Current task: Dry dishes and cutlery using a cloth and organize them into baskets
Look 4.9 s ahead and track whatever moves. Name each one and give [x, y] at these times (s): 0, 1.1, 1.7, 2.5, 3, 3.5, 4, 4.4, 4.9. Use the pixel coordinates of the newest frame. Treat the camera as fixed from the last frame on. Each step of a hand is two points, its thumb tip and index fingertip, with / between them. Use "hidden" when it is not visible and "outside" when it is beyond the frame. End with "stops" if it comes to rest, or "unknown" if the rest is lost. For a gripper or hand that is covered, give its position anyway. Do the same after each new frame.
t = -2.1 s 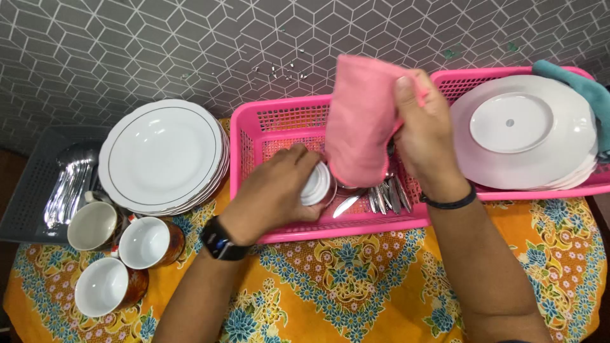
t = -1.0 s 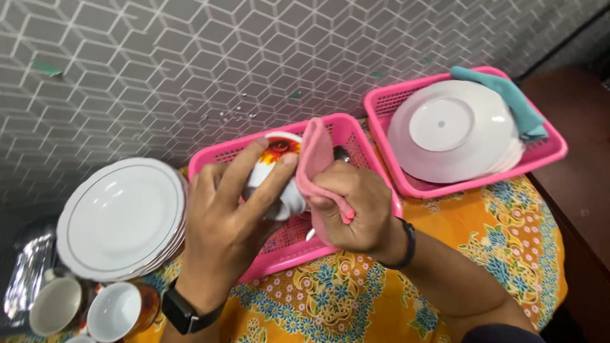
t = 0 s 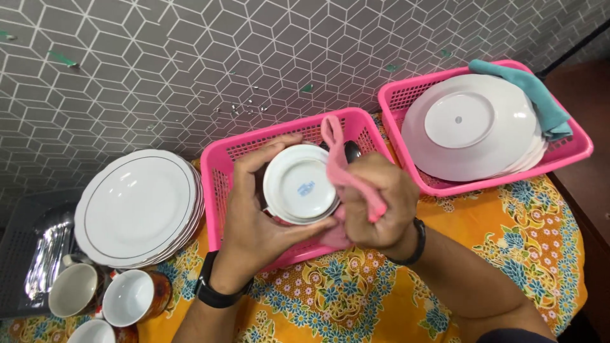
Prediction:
pink cloth: [343, 173] [308, 186] [334, 196] [311, 202] [329, 181] [335, 167] [338, 169] [352, 184] [358, 207]
white sunflower mug: [301, 184] [279, 179] [301, 186] [275, 175] [290, 191] [301, 193] [304, 204] [324, 207] [329, 232]
left hand: [334, 224]/[283, 149] [318, 202]/[289, 160] [325, 215]/[304, 162] [286, 220]/[274, 148] [292, 210]/[282, 159] [306, 219]/[282, 164] [294, 215]/[277, 150] [327, 222]/[318, 178] [343, 273]/[328, 166]
right hand: [351, 192]/[349, 173] [295, 220]/[298, 190] [330, 144]/[329, 148] [353, 259]/[315, 184] [340, 193]/[316, 160] [356, 166]/[337, 166] [357, 167]/[323, 164] [368, 226]/[322, 170] [392, 215]/[362, 190]

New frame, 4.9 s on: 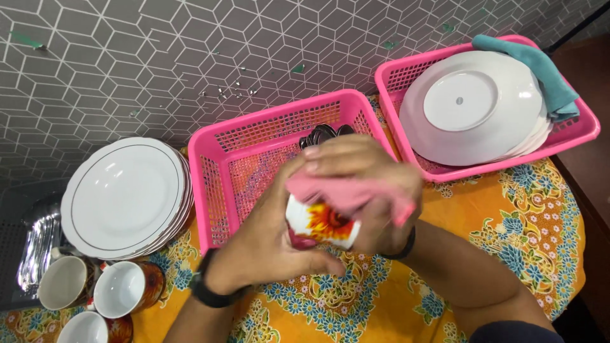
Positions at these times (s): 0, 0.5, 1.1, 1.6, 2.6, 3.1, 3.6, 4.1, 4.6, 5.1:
pink cloth: [351, 192] [332, 193] [294, 187] [300, 176] [285, 187] [299, 160] [306, 154] [312, 149] [320, 161] [334, 154]
white sunflower mug: [322, 219] [287, 179] [233, 169] [252, 179] [237, 174] [254, 176] [263, 162] [262, 160] [272, 162] [281, 151]
left hand: [338, 263]/[320, 149] [304, 207]/[271, 139] [205, 174]/[214, 132] [235, 177]/[242, 139] [214, 163]/[233, 132] [216, 160]/[243, 131] [258, 186]/[251, 128] [256, 190]/[249, 118] [267, 176]/[250, 108] [279, 196]/[261, 123]
right hand: [389, 201]/[355, 174] [355, 181]/[347, 151] [300, 193]/[295, 185] [285, 197]/[273, 183] [291, 202]/[275, 192] [259, 211]/[254, 198] [279, 199]/[271, 195] [292, 204]/[280, 195] [300, 202]/[292, 209] [310, 191]/[296, 193]

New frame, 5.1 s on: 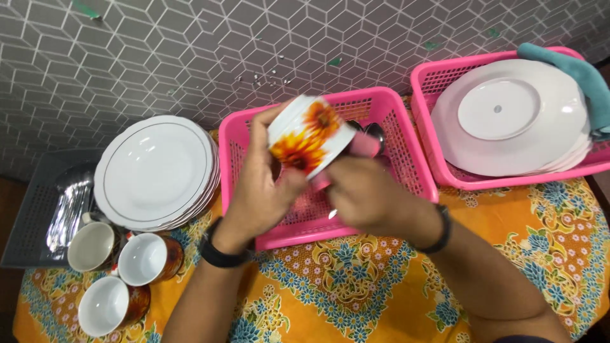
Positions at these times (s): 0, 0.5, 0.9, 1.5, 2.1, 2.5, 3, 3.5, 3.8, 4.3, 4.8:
pink cloth: [360, 146] [341, 150] [339, 151] [340, 151] [340, 121] [346, 108] [351, 113] [333, 127] [335, 143] [328, 129] [349, 120]
white sunflower mug: [310, 136] [292, 139] [289, 141] [287, 148] [330, 183] [314, 156] [326, 160] [301, 146] [299, 138] [298, 152] [340, 175]
left hand: [306, 180]/[291, 108] [298, 146]/[272, 125] [297, 152]/[266, 120] [304, 177]/[276, 103] [351, 189]/[321, 138] [342, 167]/[296, 121] [335, 181]/[314, 122] [332, 182]/[290, 110] [324, 164]/[306, 142] [326, 192]/[293, 114] [355, 207]/[336, 144]
right hand: [332, 181]/[318, 182] [310, 182]/[296, 172] [318, 192]/[299, 189] [341, 149]/[324, 144] [362, 158]/[356, 155] [365, 137]/[359, 130] [353, 130]/[342, 111] [339, 171]/[348, 165] [341, 167]/[349, 177] [345, 172]/[358, 175] [349, 133]/[347, 131]

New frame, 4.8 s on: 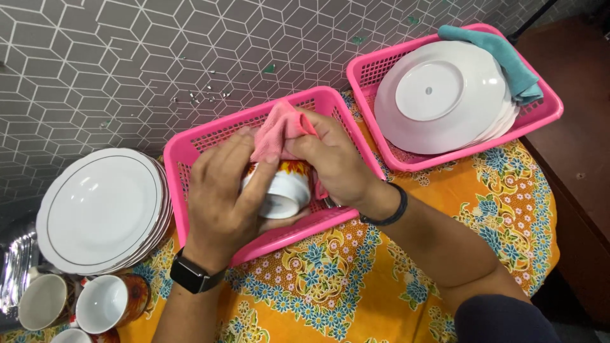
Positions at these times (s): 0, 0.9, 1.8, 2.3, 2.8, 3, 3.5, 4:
pink cloth: [282, 131] [266, 166] [272, 154] [373, 93] [279, 129] [278, 132] [294, 119] [294, 124]
white sunflower mug: [281, 186] [236, 157] [262, 188] [213, 138] [219, 148] [218, 149] [228, 168] [241, 170]
left hand: [302, 215]/[271, 156] [227, 177]/[264, 147] [299, 202]/[249, 154] [181, 144]/[211, 113] [193, 171]/[221, 122] [194, 175]/[214, 124] [217, 188]/[241, 136] [245, 196]/[251, 145]
right hand: [285, 144]/[282, 143] [266, 223]/[287, 201] [286, 179]/[278, 180] [373, 121]/[401, 87] [272, 147]/[278, 148] [271, 157]/[274, 154] [298, 139]/[292, 134] [287, 146]/[289, 127]

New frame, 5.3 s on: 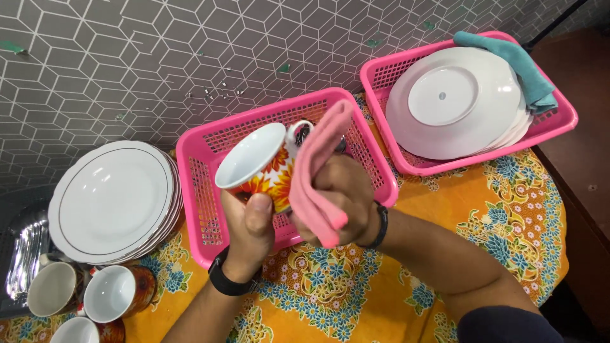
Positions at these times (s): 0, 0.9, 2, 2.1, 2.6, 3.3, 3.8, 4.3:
pink cloth: [315, 171] [285, 168] [331, 153] [325, 167] [314, 186] [316, 177] [261, 158] [290, 174]
white sunflower mug: [259, 169] [233, 156] [263, 161] [258, 168] [267, 175] [278, 216] [266, 203] [168, 186]
left hand: [262, 194]/[264, 142] [208, 181]/[244, 145] [266, 195]/[255, 132] [267, 196]/[246, 126] [297, 194]/[290, 150] [294, 260]/[274, 168] [260, 188]/[258, 165] [235, 219]/[100, 151]
right hand: [322, 182]/[331, 179] [262, 214]/[275, 194] [335, 152]/[313, 116] [325, 175]/[301, 137] [318, 193]/[298, 170] [317, 181]/[291, 179] [274, 178]/[246, 157] [293, 173]/[293, 169]

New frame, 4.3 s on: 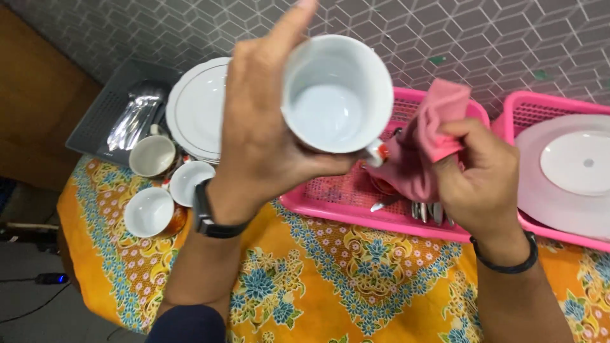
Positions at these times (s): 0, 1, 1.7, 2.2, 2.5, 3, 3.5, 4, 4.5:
pink cloth: [427, 138] [338, 164] [334, 166] [339, 172] [344, 173] [366, 160] [427, 131] [412, 158] [420, 156]
white sunflower mug: [336, 95] [247, 196] [242, 179] [252, 175] [261, 171] [244, 173] stops
white sunflower mug: hidden [391, 155] [391, 155] [391, 155] [391, 155] [391, 155] [391, 155] [393, 148] [408, 150]
left hand: [374, 158]/[309, 28] [239, 222]/[257, 172] [227, 208]/[255, 179] [257, 201]/[259, 201] [253, 199]/[262, 192] [269, 197]/[277, 183] [378, 159]/[384, 143] [362, 152]/[362, 143] [384, 176]/[375, 155]
right hand: [432, 138]/[431, 134] [344, 174]/[336, 174] [342, 181]/[332, 178] [349, 190]/[342, 186] [353, 194]/[346, 190] [381, 162]/[380, 158] [439, 119]/[444, 116] [406, 145]/[402, 129] [409, 137]/[404, 122]

